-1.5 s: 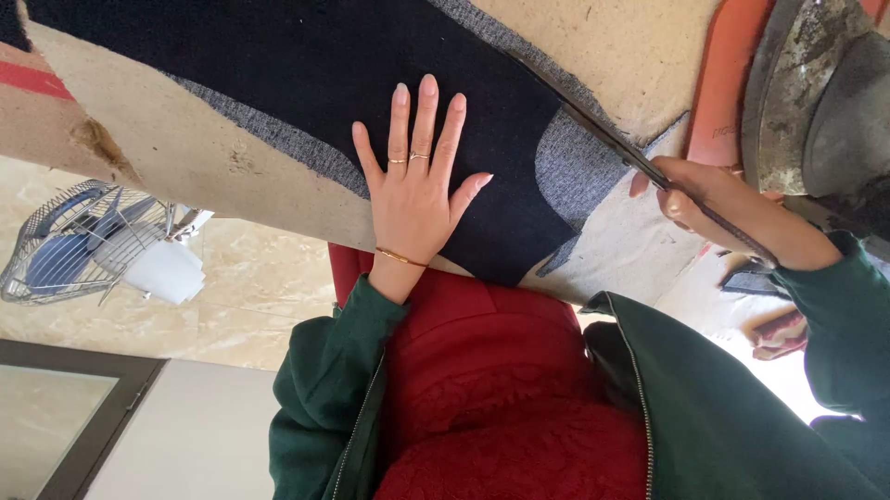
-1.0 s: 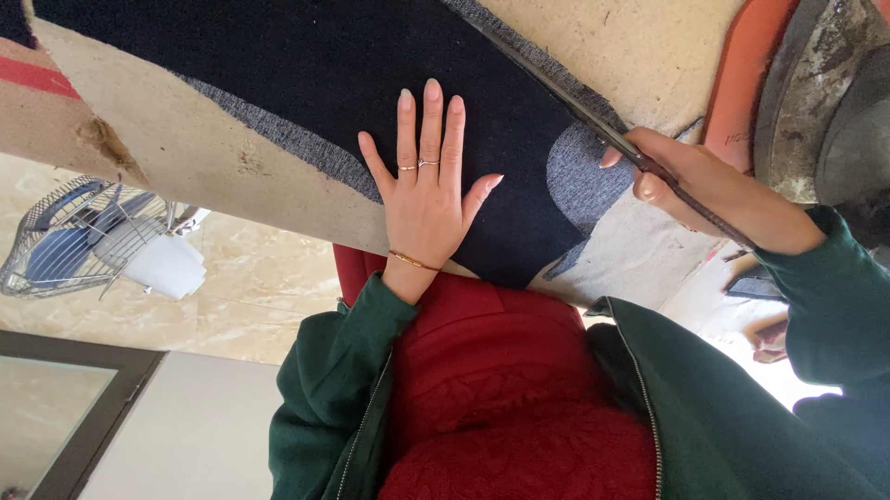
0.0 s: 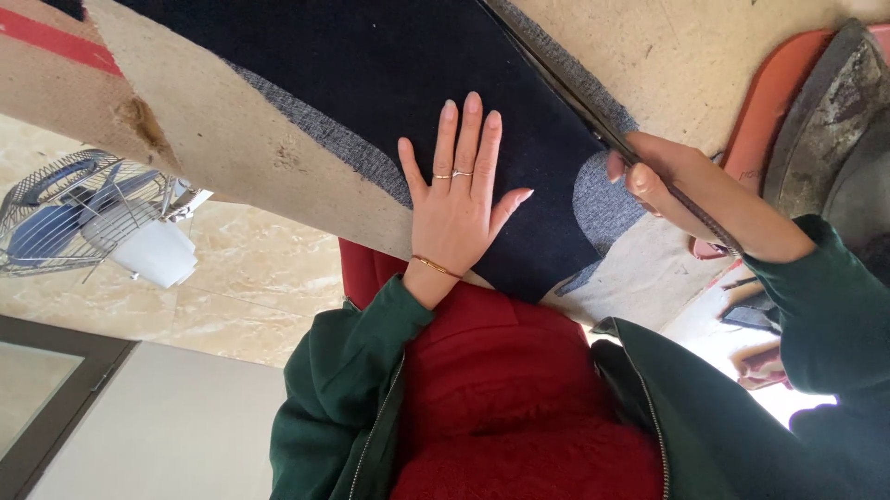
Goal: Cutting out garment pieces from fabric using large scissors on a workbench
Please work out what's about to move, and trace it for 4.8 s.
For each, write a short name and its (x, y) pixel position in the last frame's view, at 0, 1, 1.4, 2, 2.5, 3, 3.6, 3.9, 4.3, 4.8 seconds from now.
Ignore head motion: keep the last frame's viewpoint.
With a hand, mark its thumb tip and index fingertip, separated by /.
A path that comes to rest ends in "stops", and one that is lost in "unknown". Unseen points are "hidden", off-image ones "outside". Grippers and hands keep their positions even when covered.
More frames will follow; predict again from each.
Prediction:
large tailor scissors: (622, 146) (587, 110) (587, 100) outside outside outside outside outside outside outside
left hand: (536, 184)/(494, 115) (534, 188)/(494, 116) (535, 188)/(499, 117) outside outside outside outside stops
right hand: (638, 179)/(618, 188) (595, 139)/(607, 153) (610, 134)/(599, 155) outside/(562, 35) outside/(520, 17) outside/(531, 21) outside outside outside outside

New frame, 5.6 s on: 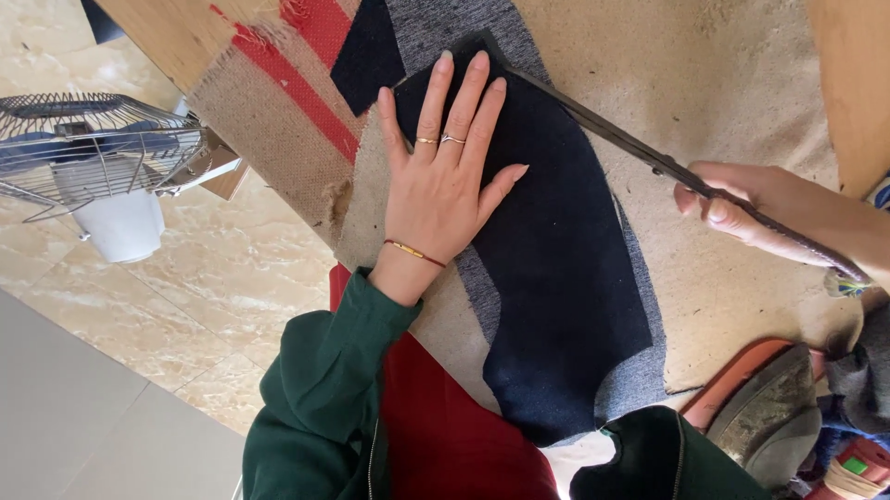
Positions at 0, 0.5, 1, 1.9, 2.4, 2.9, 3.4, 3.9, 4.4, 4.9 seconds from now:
large tailor scissors: (674, 169) (665, 186) (612, 200) (600, 199) (629, 206) (511, 354) (307, 281) (294, 229) (287, 207) (310, 171)
grey fabric offcuts: (403, 33) (403, 33) (403, 33) (403, 33) (403, 33) (403, 33) (435, 1) (456, 5) stops
left hand: (531, 158)/(502, 79) (532, 159)/(502, 78) (534, 159)/(496, 78) (535, 158)/(497, 75) (527, 151)/(497, 77) (366, 38)/outside outside (412, 27)/(417, 36) (408, 11)/(412, 30) (410, 3)/(410, 29)
right hand: (702, 207)/(692, 223) (698, 222)/(677, 248) (628, 249)/(615, 251) (598, 242)/(602, 258) (635, 259)/(618, 264) (522, 477)/(466, 397) (273, 350)/(239, 290) (255, 280)/(223, 227) (236, 249)/(229, 192) (257, 187)/(238, 145)

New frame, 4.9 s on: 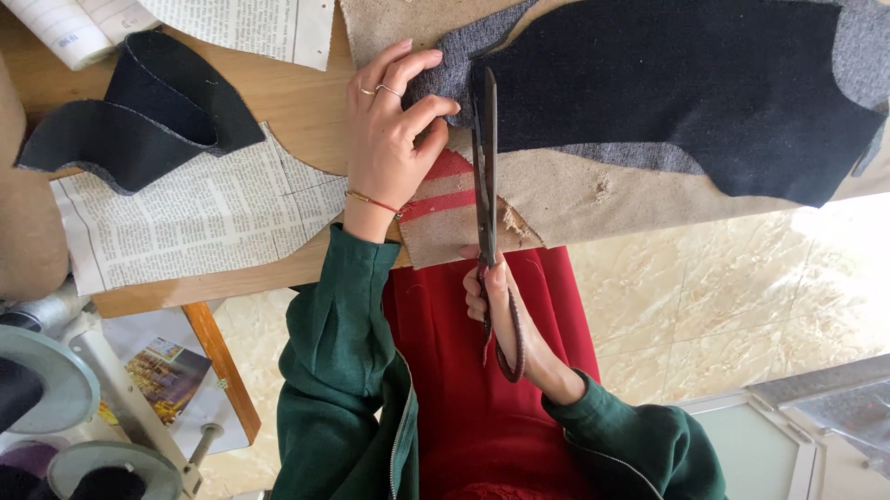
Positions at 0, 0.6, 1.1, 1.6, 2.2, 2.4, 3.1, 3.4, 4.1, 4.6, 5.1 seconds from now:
large tailor scissors: (488, 229) (489, 225) (490, 223) (491, 209) (594, 184) (683, 112) outside outside stops
grey fabric offcuts: (449, 67) (450, 64) (448, 64) (451, 64) (426, 62) (436, 35) outside outside outside (643, 217) (561, 255)
left hand: (433, 105)/(450, 114) (433, 106)/(448, 116) (434, 106)/(445, 116) (432, 110)/(445, 116) (400, 84)/(420, 76) (412, 21)/(435, 14) (841, 3)/outside (812, 15)/outside outside (647, 184)/(645, 168) (556, 233)/(549, 209)
right hand: (497, 262)/(457, 259) (492, 257)/(468, 275) (487, 255)/(469, 274) (490, 235)/(477, 262) (602, 236)/(586, 216) (685, 169)/(721, 133) outside outside outside (832, 12)/outside (661, 111)/(671, 114)

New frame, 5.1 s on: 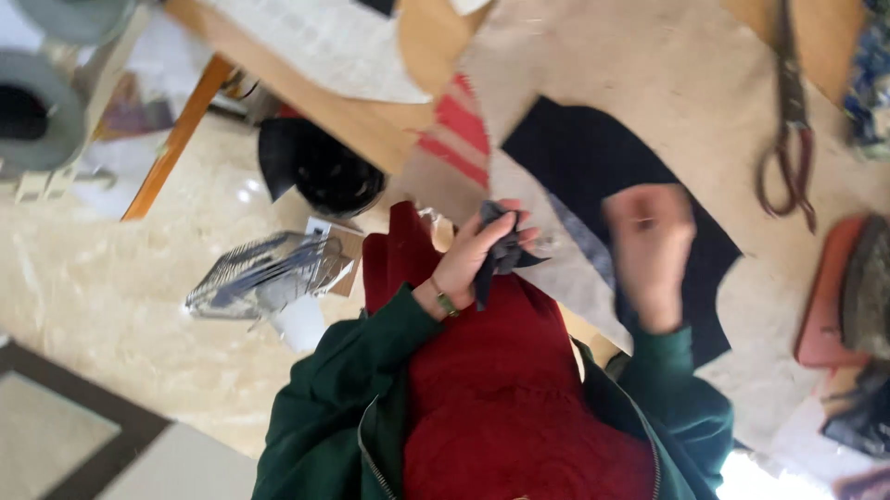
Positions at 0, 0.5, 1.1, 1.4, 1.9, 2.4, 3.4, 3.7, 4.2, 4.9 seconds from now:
wide navy fabric panel: (609, 187) (609, 187) (609, 187) (633, 223) (743, 221) (803, 49) stops
grey fabric offcuts: (499, 247) (253, 165) hidden hidden hidden hidden hidden hidden hidden hidden
left hand: (512, 217)/(517, 208) (273, 145)/(249, 148) (549, 222)/(564, 209) (567, 194)/(584, 192) (743, 128)/(750, 117) (662, 259)/(687, 208) outside outside outside outside
right hand: (620, 204)/(624, 207) (524, 241)/(529, 220) (635, 294)/(653, 287) (636, 315)/(653, 296) (808, 267)/(816, 255) (788, 217)/(810, 213) (777, 239)/(814, 220) (764, 258)/(806, 236) (739, 264)/(771, 248) (741, 267)/(778, 245)

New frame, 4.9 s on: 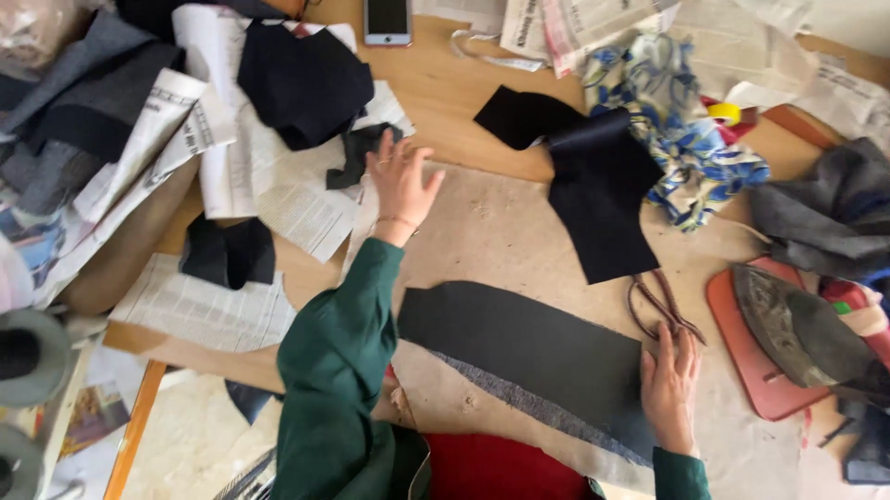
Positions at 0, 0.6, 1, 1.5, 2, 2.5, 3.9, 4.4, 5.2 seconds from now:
narrow navy fabric panel: (303, 83) (304, 84) (306, 82) (279, 68) (292, 67) (661, 329) (536, 339) (533, 349) (526, 347)
left hand: (435, 172)/(426, 160) (236, 47)/(220, 41) (254, 64)/(256, 34) (338, 97)/(335, 101) (263, 3)/(272, 15) (635, 266)/(664, 269) (414, 313)/(395, 294) (411, 315)/(380, 300) (410, 320)/(389, 306)
right hand: (647, 355)/(663, 326) (646, 361)/(663, 332) (644, 357)/(662, 329) (642, 355)/(660, 326) (649, 356)/(663, 327) (630, 375)/(725, 289) (653, 414)/(666, 400) stops

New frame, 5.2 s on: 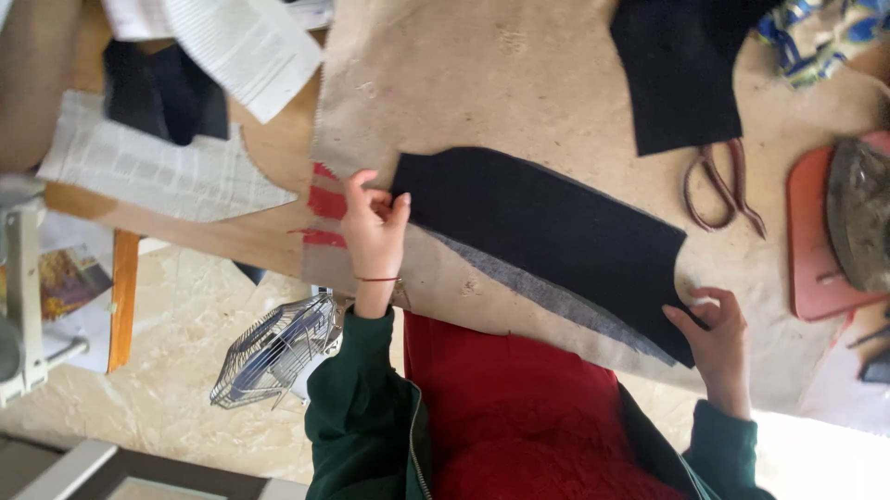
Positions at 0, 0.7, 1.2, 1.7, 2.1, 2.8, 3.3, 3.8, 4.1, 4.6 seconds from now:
left hand: (403, 195)/(376, 177) (396, 193)/(375, 175) (408, 193)/(385, 180) (404, 196)/(381, 178) (409, 195)/(386, 179) (401, 190)/(367, 171) (537, 247)/(532, 202) (536, 242)/(528, 192) (484, 223)/(456, 177) (455, 224)/(419, 189)
right hand: (669, 308)/(692, 296) (677, 304)/(703, 297) (694, 328)/(728, 323) (701, 345)/(740, 345) (705, 342)/(741, 346) (604, 280)/(618, 255) (612, 272)/(634, 230) (585, 286)/(596, 238) stops

